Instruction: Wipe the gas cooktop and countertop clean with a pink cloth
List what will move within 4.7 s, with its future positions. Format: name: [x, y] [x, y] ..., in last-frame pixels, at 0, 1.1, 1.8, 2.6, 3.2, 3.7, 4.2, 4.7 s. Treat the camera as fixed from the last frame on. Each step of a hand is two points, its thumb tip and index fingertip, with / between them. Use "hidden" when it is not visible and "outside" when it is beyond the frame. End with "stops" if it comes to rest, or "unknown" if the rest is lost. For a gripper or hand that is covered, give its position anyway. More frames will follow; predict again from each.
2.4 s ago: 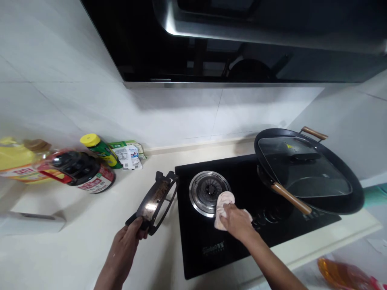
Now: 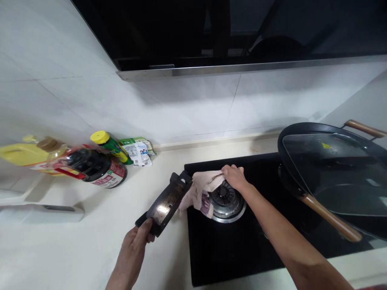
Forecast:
pink cloth: [204, 187] [238, 190] [227, 242] [219, 244] [220, 241] [222, 244] [249, 278] [235, 284]
black metal burner grate: [166, 205] [168, 204] [169, 202] [195, 184] [221, 190] stops
left hand: [150, 218]/[149, 241] [154, 215]/[150, 237] [156, 215]/[152, 237] [182, 193]/[181, 209] [213, 208]/[216, 201] [222, 216]/[219, 221] [217, 230]/[214, 237] [237, 287]/[233, 265]
right hand: [224, 169]/[221, 173] [229, 171]/[226, 170] [217, 228]/[217, 217] [220, 255]/[218, 248] [223, 256]/[219, 247] [222, 264]/[219, 252] [249, 264]/[246, 262] [254, 272]/[247, 272]

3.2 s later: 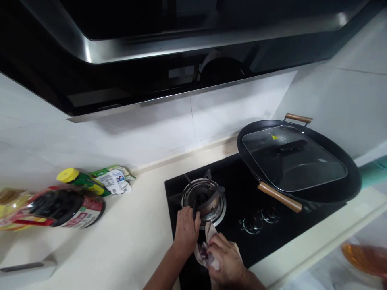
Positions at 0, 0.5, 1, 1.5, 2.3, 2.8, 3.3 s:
pink cloth: [209, 251] [211, 255] [236, 281] outside [223, 281] outside [187, 266]
left hand: [195, 220]/[196, 212] [206, 225]/[204, 231] [201, 241]/[200, 250] outside/[219, 272] [211, 263]/[200, 252] outside [180, 257]/[172, 257]
right hand: [212, 267]/[208, 259] [214, 276]/[210, 264] [234, 266]/[232, 265] [234, 272]/[231, 274] [243, 272]/[233, 258] outside [263, 288]/[255, 287]

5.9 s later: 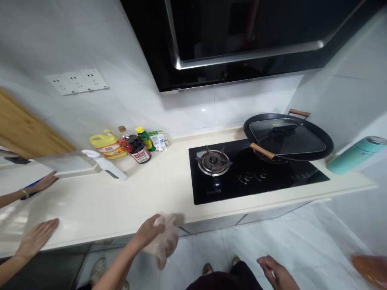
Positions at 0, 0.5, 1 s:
pink cloth: [165, 238] [182, 203] [179, 202]
left hand: [160, 226]/[164, 221] [176, 209]/[173, 199] [153, 221]/[155, 220]
right hand: [259, 263]/[256, 266] [240, 258]/[237, 261] [163, 219]/[166, 201]

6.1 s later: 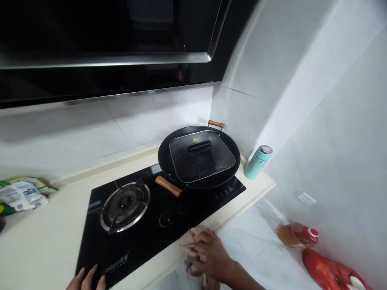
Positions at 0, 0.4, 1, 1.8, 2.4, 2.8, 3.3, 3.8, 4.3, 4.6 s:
pink cloth: [197, 251] [231, 201] [208, 208] [145, 186] [161, 201] [157, 212] [136, 252] [199, 233] [206, 229] [142, 281]
right hand: [193, 259]/[195, 250] [226, 200]/[227, 193] [200, 204]/[194, 198] [142, 184]/[144, 178] [163, 217]/[162, 200] [156, 224]/[157, 216] [133, 281]/[129, 262] [204, 245]/[203, 236] [208, 247]/[209, 237] outside

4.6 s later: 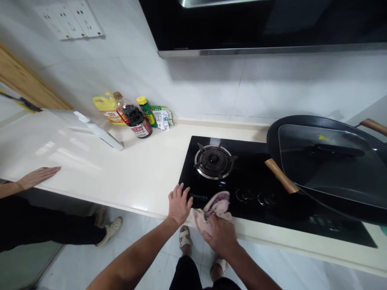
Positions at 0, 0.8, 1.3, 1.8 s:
pink cloth: [212, 213] [198, 203] [206, 199] [154, 191]
left hand: [190, 195]/[189, 187] [187, 212]/[189, 209] [223, 229]/[226, 210] [160, 196]/[160, 184]
right hand: [206, 230]/[208, 221] [205, 229]/[203, 216] [232, 205]/[234, 205] [231, 205]/[233, 202]

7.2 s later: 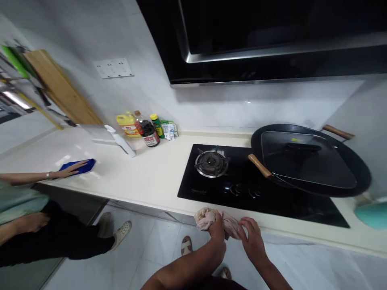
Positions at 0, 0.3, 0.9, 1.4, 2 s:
pink cloth: [218, 222] [245, 239] [230, 225] [216, 227] [212, 213]
left hand: [225, 212]/[228, 215] [249, 227]/[251, 229] [217, 219]/[218, 217] [195, 204]/[193, 205] [177, 188]/[176, 188]
right hand: [240, 226]/[238, 225] [248, 241]/[252, 226] [257, 235]/[249, 228] [257, 244]/[243, 225] [259, 221]/[250, 211]

